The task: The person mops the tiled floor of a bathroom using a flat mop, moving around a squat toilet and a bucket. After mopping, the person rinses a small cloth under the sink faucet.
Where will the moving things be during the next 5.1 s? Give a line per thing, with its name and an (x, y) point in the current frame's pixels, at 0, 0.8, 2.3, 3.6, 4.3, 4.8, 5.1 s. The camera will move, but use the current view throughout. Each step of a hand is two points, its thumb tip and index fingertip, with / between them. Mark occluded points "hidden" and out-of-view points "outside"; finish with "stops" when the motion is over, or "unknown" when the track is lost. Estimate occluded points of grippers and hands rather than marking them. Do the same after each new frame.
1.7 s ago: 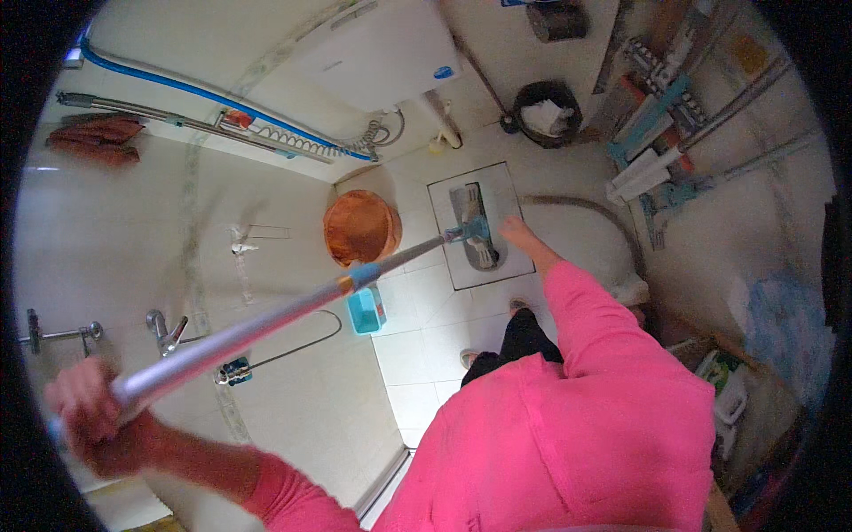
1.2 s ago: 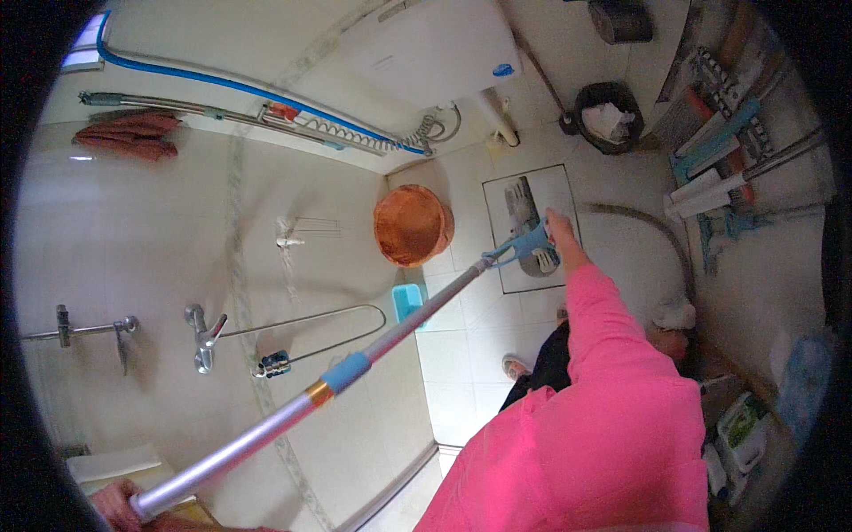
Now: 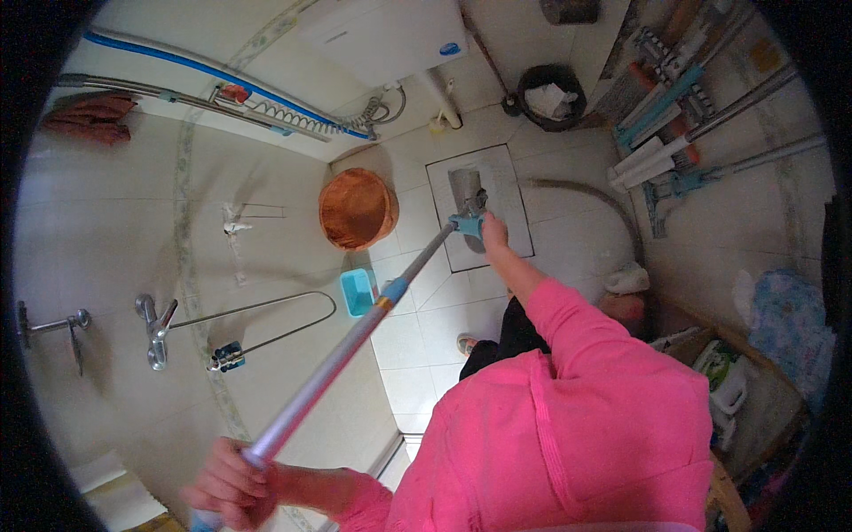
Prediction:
silver and teal flat mop: (394, 290) (429, 217) (466, 191) (500, 181) (472, 179) (472, 209) (515, 173)
left hand: (221, 504)/(219, 506) (126, 246)/(127, 243) outside outside outside unknown
right hand: (493, 210)/(487, 221) (431, 210)/(433, 201) (461, 153)/(479, 135) (493, 151)/(506, 128) (467, 159)/(478, 131) (441, 164)/(457, 153) (480, 133)/(500, 121)

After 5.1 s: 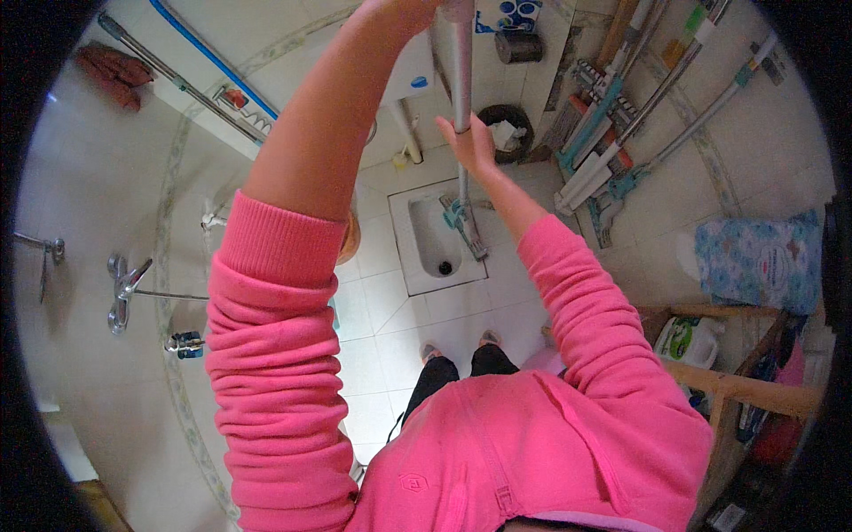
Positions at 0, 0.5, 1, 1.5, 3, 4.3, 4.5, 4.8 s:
silver and teal flat mop: (462, 128) (459, 117) (462, 115) (462, 116) (210, 299) (317, 302) (277, 319) (278, 330)
right hand: (437, 125)/(452, 121) (436, 120)/(450, 111) (435, 120)/(449, 110) (435, 117)/(448, 111) (415, 228)/(417, 234) (416, 242)/(411, 253) (431, 230)/(428, 245) (436, 233)/(434, 244)

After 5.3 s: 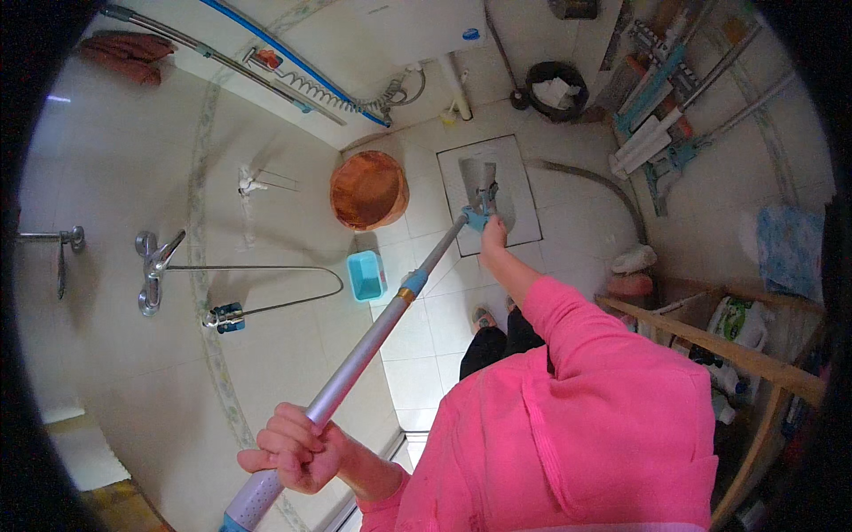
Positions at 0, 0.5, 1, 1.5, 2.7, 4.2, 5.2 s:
silver and teal flat mop: (415, 282) (405, 277) (398, 266) (479, 180) (451, 251) (351, 484) outside
left hand: (281, 450)/(281, 459) (237, 455)/(247, 461) (136, 409)/(159, 419) (256, 205)/(254, 210) (274, 326)/(280, 338) outside unknown
right hand: (495, 214)/(487, 219) (495, 202)/(490, 207) (475, 240)/(464, 209) (483, 189)/(483, 184) (466, 245)/(467, 241) (405, 380)/(379, 375) (469, 507)/(469, 507)

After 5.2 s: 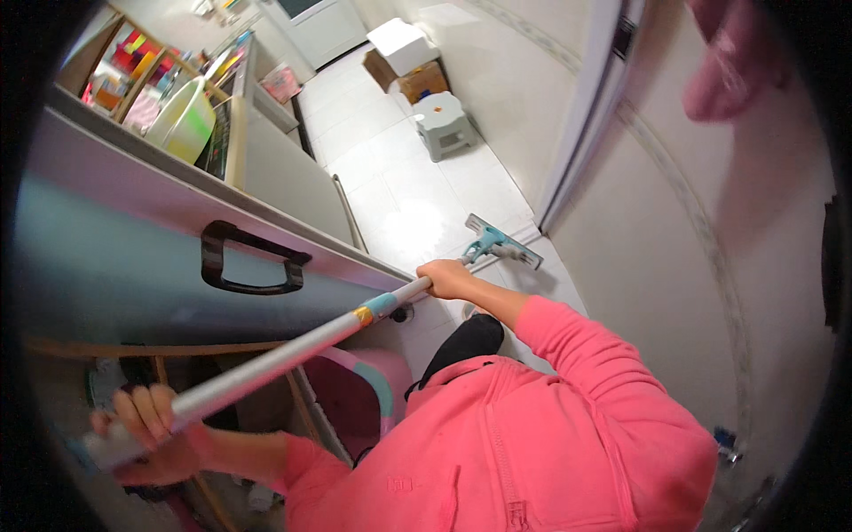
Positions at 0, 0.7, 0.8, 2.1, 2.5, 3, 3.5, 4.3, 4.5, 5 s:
silver and teal flat mop: (382, 305) (367, 216) (369, 221) (339, 115) (309, 93) (378, 167) (367, 153) (391, 168) (404, 201) (345, 76)
left hand: (136, 485)/(117, 431) (366, 342)/(347, 311) (363, 343)/(346, 322) (362, 134)/(359, 142) (330, 113)/(329, 117) (425, 198)/(428, 205) (404, 179)/(408, 185) (418, 210)/(414, 221) (435, 234)/(439, 242) (369, 101)/(368, 103)
right hand: (429, 287)/(429, 283) (371, 246)/(375, 257) (374, 251)/(378, 262) (346, 131)/(347, 130) (321, 111)/(320, 110) (385, 178)/(386, 176) (377, 169)/(378, 169) (388, 181)/(389, 180) (396, 203)/(396, 202) (362, 93)/(361, 95)

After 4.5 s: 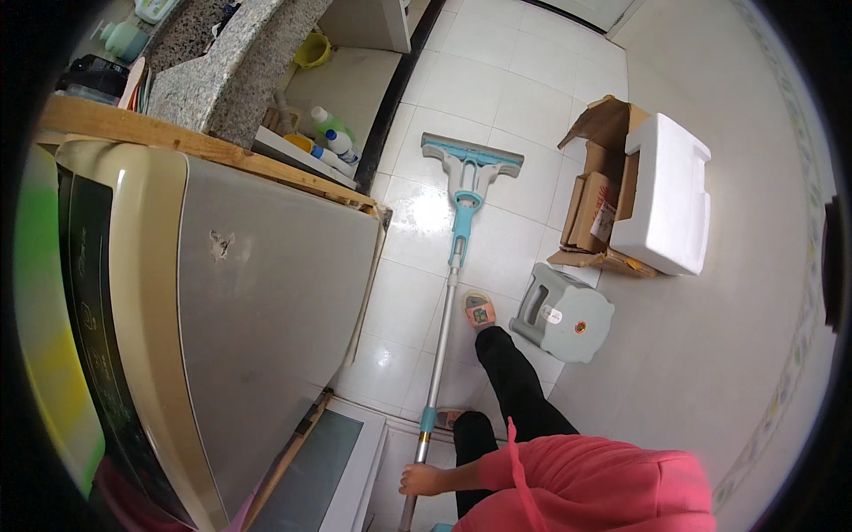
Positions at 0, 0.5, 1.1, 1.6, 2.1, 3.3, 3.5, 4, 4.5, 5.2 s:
silver and teal flat mop: (429, 419) (551, 111) (485, 199) (404, 436) (430, 461) (451, 459) (447, 475) (477, 297) (433, 507) (453, 405)
left hand: outside (534, 251)/(529, 256) (399, 361)/(393, 350) outside outside outside outside (471, 466)/(470, 458) outside (437, 530)/(424, 515)
right hand: (412, 483)/(412, 482) (539, 168)/(536, 167) (438, 265)/(432, 266) (397, 499)/(395, 497) (428, 498)/(423, 495) (457, 505)/(447, 504) (450, 518)/(441, 518) (472, 323)/(469, 322) outside (447, 415)/(440, 409)

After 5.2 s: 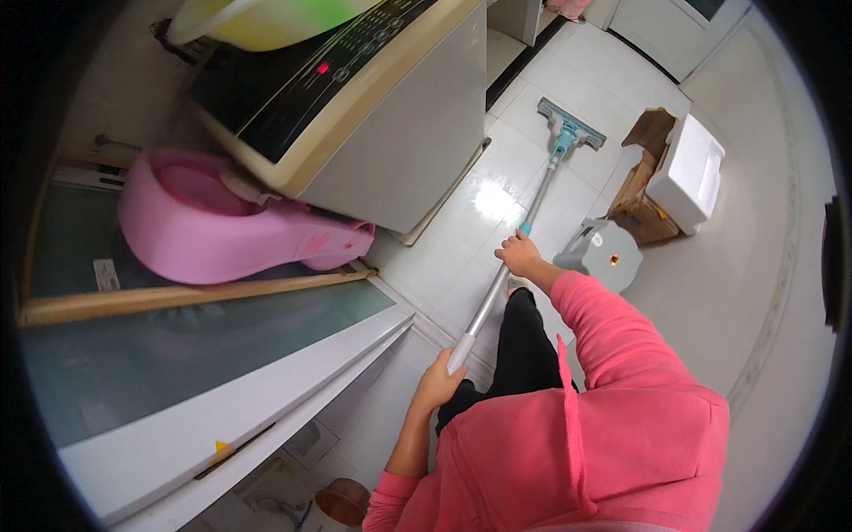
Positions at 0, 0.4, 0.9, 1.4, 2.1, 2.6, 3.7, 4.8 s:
silver and teal flat mop: (524, 230) (403, 414) (435, 371) (378, 431) (417, 423) (458, 327) outside hidden
left hand: (462, 373)/(451, 358) (350, 524)/(348, 515) (376, 485)/(377, 473) (309, 526)/(306, 511) outside (366, 449)/(362, 452) unknown
right hand: (505, 265)/(499, 260) (395, 440)/(388, 435) (426, 391)/(425, 389) (369, 447)/(363, 442) (420, 336)/(423, 334) (443, 287)/(452, 288) (430, 463)/(439, 463) (580, 480)/(582, 481)

